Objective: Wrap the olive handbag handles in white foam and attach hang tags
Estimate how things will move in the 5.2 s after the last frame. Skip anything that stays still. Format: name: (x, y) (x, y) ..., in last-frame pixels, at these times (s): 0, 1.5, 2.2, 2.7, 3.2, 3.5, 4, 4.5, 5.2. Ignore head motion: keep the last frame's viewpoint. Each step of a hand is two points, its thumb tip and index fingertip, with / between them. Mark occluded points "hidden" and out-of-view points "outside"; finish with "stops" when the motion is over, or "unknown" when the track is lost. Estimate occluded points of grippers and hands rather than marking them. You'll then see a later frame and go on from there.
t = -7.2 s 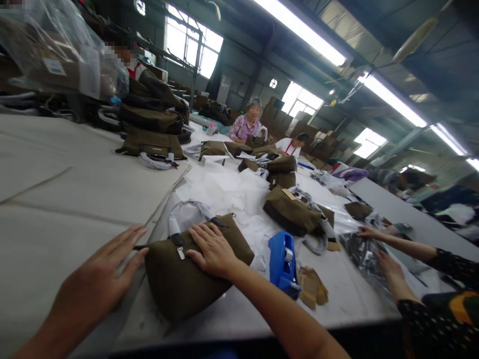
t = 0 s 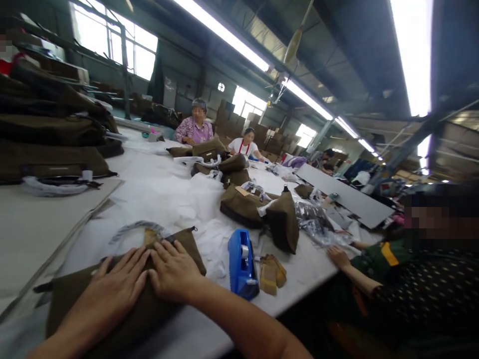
olive handbag with zip pocket: (127, 294) (140, 293) (121, 293) (238, 182) (246, 189) stops
olive handbag with metal charm: (52, 164) (52, 164) (52, 164) (52, 164) (52, 164) (52, 164) (52, 164) (98, 155) (184, 287)
left hand: (139, 277)/(153, 261) (133, 285)/(133, 260) unknown
right hand: (149, 270)/(152, 248) (162, 262)/(170, 234) (207, 258)/(192, 264) (267, 194)/(252, 194) (170, 261)/(162, 256) (122, 203)/(122, 206) (45, 200)/(50, 194) (82, 99)/(97, 108) (176, 176)/(165, 156)

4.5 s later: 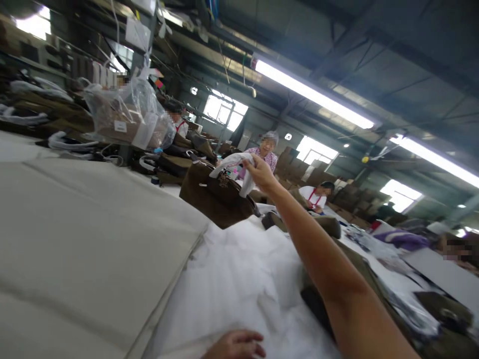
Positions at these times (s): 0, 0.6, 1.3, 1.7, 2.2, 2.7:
olive handbag with metal charm: (217, 196) outside outside outside outside outside
left hand: (257, 339)/(260, 335) outside unknown

